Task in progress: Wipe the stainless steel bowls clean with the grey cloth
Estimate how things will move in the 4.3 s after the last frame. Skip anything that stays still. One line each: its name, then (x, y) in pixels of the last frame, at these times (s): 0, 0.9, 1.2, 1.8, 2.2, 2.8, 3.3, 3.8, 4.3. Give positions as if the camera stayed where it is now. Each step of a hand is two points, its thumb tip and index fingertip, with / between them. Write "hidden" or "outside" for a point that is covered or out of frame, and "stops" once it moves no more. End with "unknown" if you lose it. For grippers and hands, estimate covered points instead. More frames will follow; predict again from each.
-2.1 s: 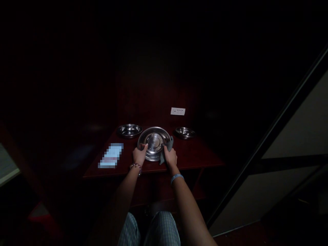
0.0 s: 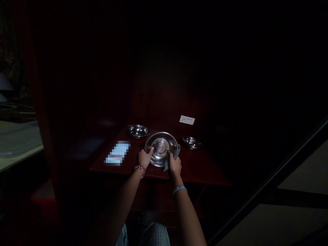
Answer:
large stainless steel bowl: (161, 149) (161, 147) (161, 147) (164, 144) (163, 143) (162, 144) (162, 145) (163, 144) (161, 142)
grey cloth: (174, 155) (174, 154) (174, 154) (174, 154) (169, 156) (169, 157) (171, 156) (172, 154) (166, 157)
left hand: (152, 148)/(153, 149) (153, 150)/(153, 150) (153, 148)/(153, 149) (162, 154)/(155, 143) (161, 152)/(155, 142) (157, 152)/(157, 143) (154, 152)/(154, 145) (156, 148)/(148, 141) (160, 152)/(156, 145)

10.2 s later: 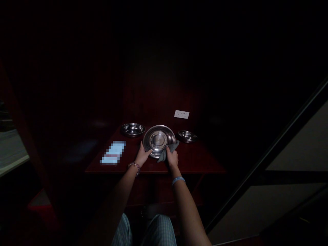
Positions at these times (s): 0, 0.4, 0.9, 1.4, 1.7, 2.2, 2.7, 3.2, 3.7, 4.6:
large stainless steel bowl: (159, 141) (159, 141) (158, 143) (159, 143) (158, 142) (157, 143) (157, 148) stops
grey cloth: (168, 150) (168, 150) (168, 151) (169, 151) (168, 151) (172, 148) (174, 149) (190, 144) (165, 141) (159, 156)
right hand: (167, 146)/(167, 150) (167, 146)/(166, 150) (167, 147)/(167, 151) (168, 147)/(167, 151) (167, 147)/(167, 151) (168, 146)/(167, 149) (169, 145)/(169, 147) (189, 145)/(191, 141) (166, 142)/(165, 139) (162, 162)/(157, 158)

